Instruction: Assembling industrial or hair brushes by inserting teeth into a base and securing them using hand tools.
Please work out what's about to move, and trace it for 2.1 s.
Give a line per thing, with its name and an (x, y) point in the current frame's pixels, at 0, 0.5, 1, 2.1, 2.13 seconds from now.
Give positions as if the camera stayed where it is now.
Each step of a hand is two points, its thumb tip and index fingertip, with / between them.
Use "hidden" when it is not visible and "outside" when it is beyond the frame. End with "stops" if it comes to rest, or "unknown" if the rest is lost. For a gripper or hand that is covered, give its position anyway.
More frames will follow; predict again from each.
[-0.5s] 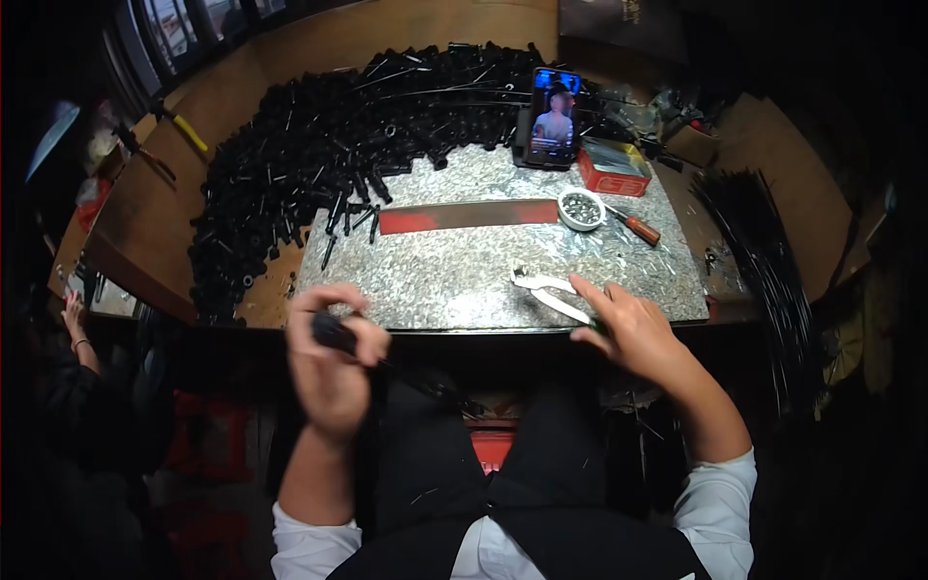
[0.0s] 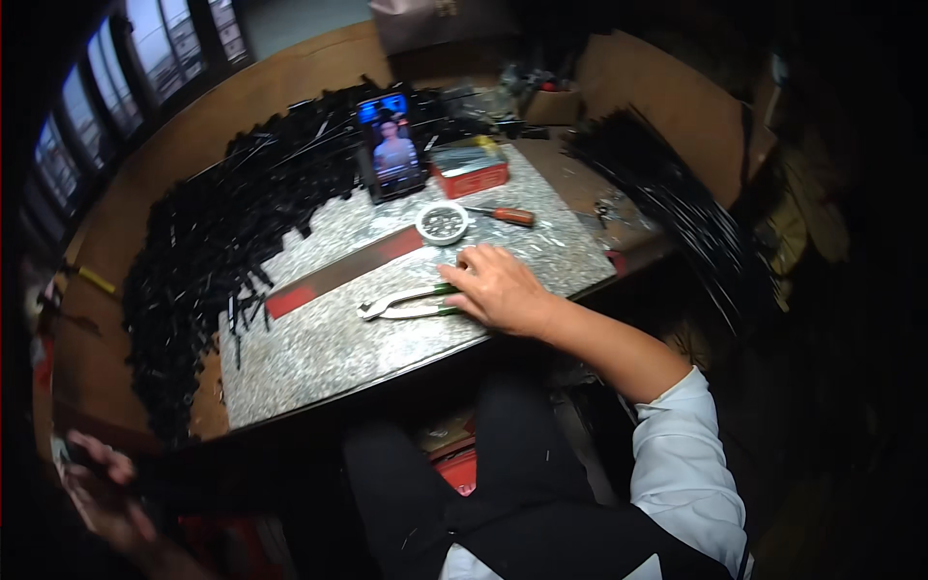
green-handled pliers: (418, 303) (445, 297) stops
left hand: (79, 458)/(85, 431) (307, 446)/(296, 444) (330, 434)/(315, 435) (361, 451)/(342, 427) (363, 451)/(344, 426)
right hand: (462, 298)/(454, 266) (675, 206)/(677, 202) (670, 210)/(677, 201) (702, 121)/(705, 116) (696, 113)/(701, 110)

